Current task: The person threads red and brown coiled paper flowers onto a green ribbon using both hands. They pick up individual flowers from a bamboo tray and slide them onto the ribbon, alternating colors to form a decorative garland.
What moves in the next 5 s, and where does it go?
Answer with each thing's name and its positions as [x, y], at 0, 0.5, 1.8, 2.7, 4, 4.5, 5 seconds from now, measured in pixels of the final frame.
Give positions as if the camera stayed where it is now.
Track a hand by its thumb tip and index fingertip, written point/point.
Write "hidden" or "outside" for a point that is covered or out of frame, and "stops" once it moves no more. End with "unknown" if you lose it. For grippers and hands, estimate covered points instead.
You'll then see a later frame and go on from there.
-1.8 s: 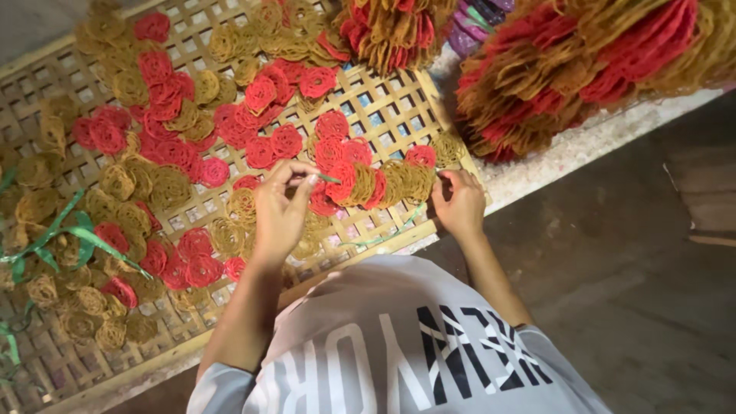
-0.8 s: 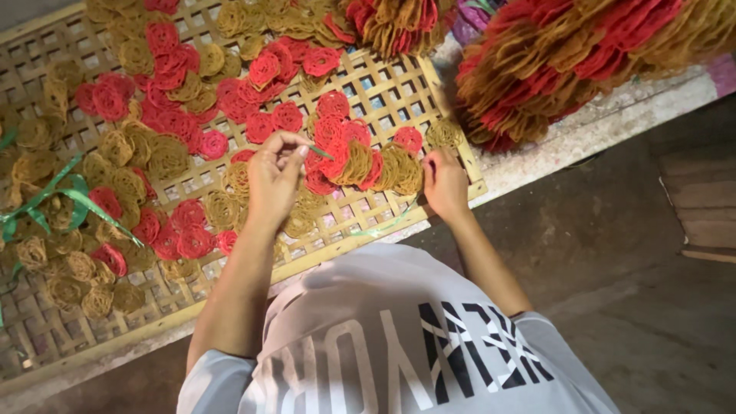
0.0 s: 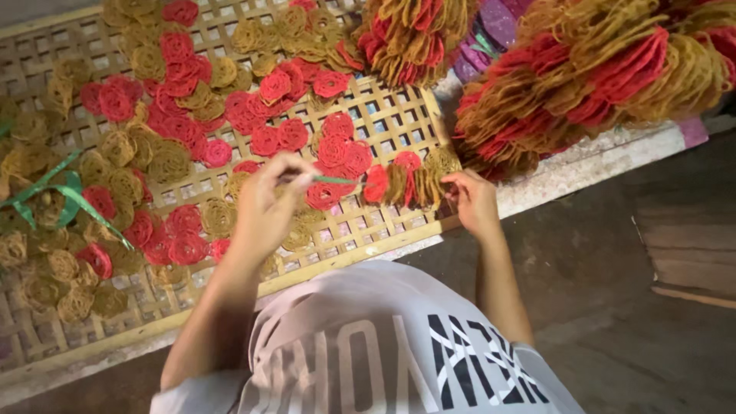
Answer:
green ribbon garland of red and brown flowers: [403, 185] [387, 179] [379, 178] [369, 174] [387, 170] [378, 171] [370, 170]
brown coiled paper flower: [237, 186] [237, 186] [297, 193] [311, 188] [342, 198] hidden hidden
left hand: [308, 179]/[312, 177] [275, 205]/[279, 201] [268, 183]/[287, 178] [294, 192]/[309, 185] [319, 197]/[318, 162] [313, 212]/[309, 193] [294, 197]/[299, 177]
right hand: [461, 187]/[445, 181] [455, 184]/[444, 155] [308, 195]/[309, 191] [299, 200]/[298, 192] [354, 183]/[354, 183] [339, 197]/[340, 196] [318, 201]/[318, 195]

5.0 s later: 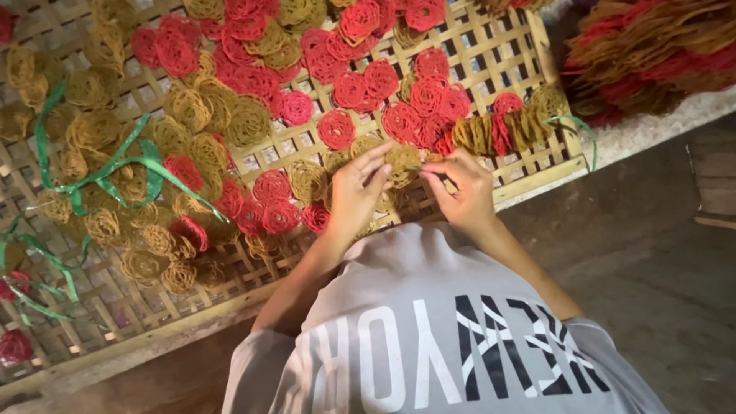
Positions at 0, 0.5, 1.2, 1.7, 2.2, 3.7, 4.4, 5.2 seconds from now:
brown coiled paper flower: [401, 164] [406, 170] [410, 175] [420, 172] hidden hidden hidden hidden
brown coiled paper flower: hidden hidden hidden hidden [386, 196] [411, 191] hidden hidden
brown coiled paper flower: [366, 147] [366, 147] [366, 147] [366, 147] [366, 147] [366, 147] [378, 148] [399, 164]
left hand: [389, 168]/[390, 144] [396, 176]/[395, 151] [392, 191]/[403, 158] [408, 167]/[408, 156] [380, 210]/[380, 182] [396, 179]/[403, 170] [375, 167]/[379, 145] [380, 169]/[384, 161]
right hand: [425, 174]/[427, 167] [420, 176]/[420, 169] [419, 177]/[422, 172] [447, 169]/[437, 164] [441, 167]/[438, 167] [427, 181]/[424, 169] [430, 170]/[427, 168] [416, 168]/[421, 168]

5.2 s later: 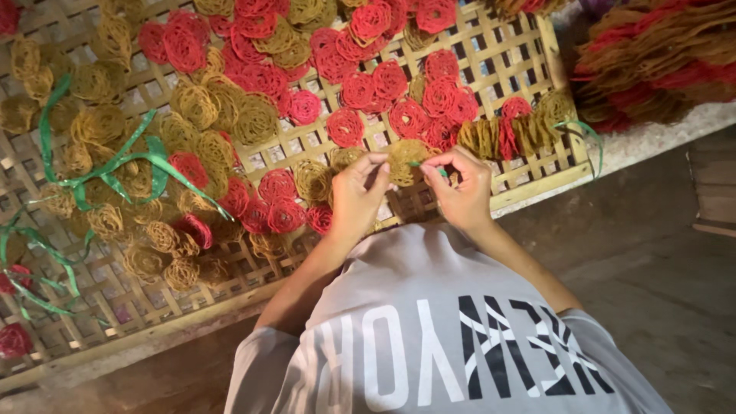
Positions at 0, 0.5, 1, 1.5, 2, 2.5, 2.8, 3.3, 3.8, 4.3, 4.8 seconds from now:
brown coiled paper flower: [407, 161] [413, 160] [414, 160] [416, 169] [417, 168] [419, 172] [421, 174] [421, 173] [424, 182] [431, 191] [421, 187]
left hand: [388, 166]/[392, 158] [402, 182]/[394, 172] [405, 184]/[396, 172] [399, 170]/[411, 150] [403, 177]/[414, 153] [403, 185]/[411, 158] [403, 188]/[412, 165] [407, 193]/[412, 169] [423, 213]/[412, 162] [414, 202]/[423, 193] [402, 199]/[410, 195]
right hand: [425, 166]/[430, 166] [425, 162]/[428, 164] [423, 163]/[430, 162] [425, 172]/[424, 170] [423, 176]/[426, 175] [423, 181]/[426, 176] [424, 184]/[423, 183] [425, 186]/[427, 187] [433, 188]/[440, 186] [438, 192]/[445, 162] [437, 189]/[438, 183]

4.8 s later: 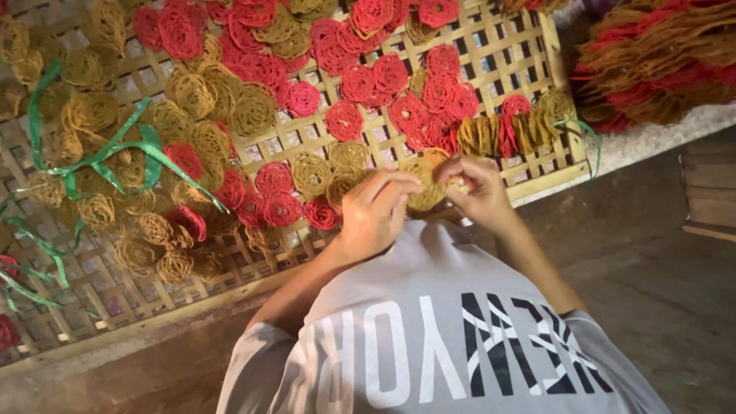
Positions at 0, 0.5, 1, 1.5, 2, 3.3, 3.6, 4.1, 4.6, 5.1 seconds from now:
brown coiled paper flower: [423, 184] [431, 159] [428, 154] [433, 156] hidden hidden hidden hidden hidden hidden
brown coiled paper flower: [342, 189] [347, 191] [350, 193] [385, 189] [387, 166] hidden hidden hidden hidden hidden
brown coiled paper flower: [348, 158] [348, 158] [348, 158] [348, 158] [348, 158] [348, 158] [358, 165] [385, 159] [393, 163] [393, 167]
left hand: [404, 195]/[413, 191] [389, 150]/[388, 135] [357, 175]/[344, 149] [376, 158]/[377, 141] [388, 175]/[386, 147] [400, 162]/[405, 152] [361, 180]/[348, 151] [382, 164]/[384, 150] [387, 165]/[388, 167] [381, 172]/[384, 181]
right hand: [438, 186]/[439, 179] [439, 165]/[438, 163] [428, 173]/[427, 171] [403, 186]/[404, 189] [418, 171]/[420, 171] [423, 164]/[418, 165] [436, 166]/[426, 163] [414, 163]/[418, 160] [413, 172]/[411, 164] [411, 183]/[405, 168]

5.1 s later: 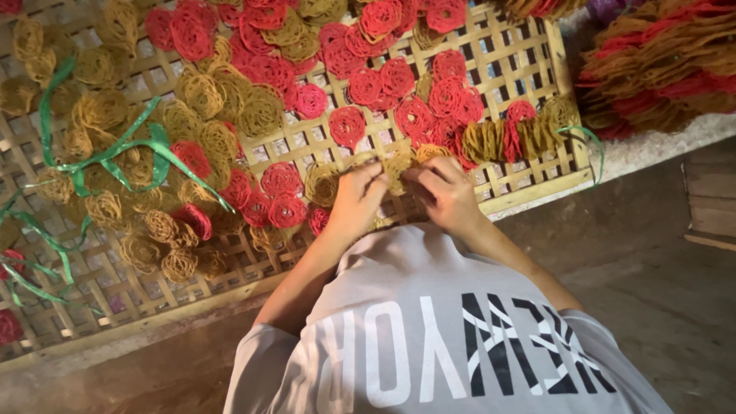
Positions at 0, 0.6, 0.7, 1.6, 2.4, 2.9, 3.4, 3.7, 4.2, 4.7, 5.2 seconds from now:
brown coiled paper flower: [397, 171] [400, 184] [409, 178] [430, 172] hidden hidden hidden hidden hidden hidden hidden
brown coiled paper flower: hidden hidden hidden hidden [373, 174] [396, 162] [405, 179] [422, 180] [426, 169] hidden hidden
red coiled paper flower: [346, 125] [346, 125] [346, 125] [346, 125] [346, 125] [346, 125] [346, 125] [346, 125] [356, 131] [390, 152] [405, 154]
left hand: [385, 177]/[386, 186] [395, 178]/[395, 172] [397, 176]/[401, 166] [408, 165]/[405, 158] [369, 178]/[362, 153] [390, 176]/[383, 164] [396, 178]/[404, 169] [397, 169]/[403, 162] [366, 153]/[354, 110] [381, 156]/[388, 139] [393, 165]/[403, 147]
right hand: [414, 188]/[408, 172] [418, 186]/[405, 161] [420, 181]/[416, 157] [427, 181]/[424, 158] [404, 180]/[405, 175] [412, 175]/[413, 170] [419, 170]/[418, 161] [441, 180]/[434, 171] [445, 168]/[441, 165] [418, 168]/[417, 163] [414, 165]/[419, 163]

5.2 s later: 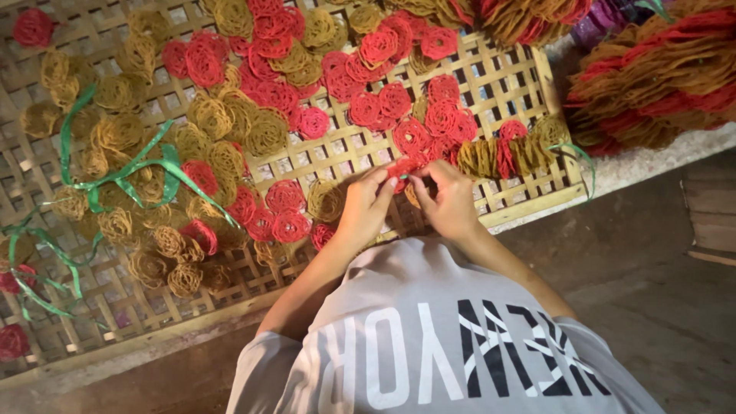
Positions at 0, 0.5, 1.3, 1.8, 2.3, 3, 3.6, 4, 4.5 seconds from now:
red coiled paper flower: [404, 168] [405, 173] [414, 185] [426, 181] [417, 185] hidden hidden hidden hidden
red coiled paper flower: [411, 137] [411, 137] [411, 137] [413, 128] [411, 149] [419, 185] [426, 183] [423, 190] [421, 191]
red coiled paper flower: hidden hidden [444, 117] [444, 117] [444, 117] [444, 117] [432, 119] [412, 139] [432, 147]
left hand: [393, 179]/[402, 162] [395, 191]/[403, 166] [414, 176]/[424, 167] [406, 133]/[413, 119] [392, 171]/[397, 152] [430, 174]/[446, 156] [428, 109]/[433, 97] [399, 135]/[406, 120] [414, 169]/[425, 156]
right hand: [413, 179]/[418, 177] [409, 184]/[416, 179] [423, 181]/[424, 176] [442, 172]/[438, 166] [419, 167]/[420, 170] [433, 176]/[429, 175] [442, 165]/[436, 168] [425, 162]/[420, 170] [427, 163]/[420, 170]

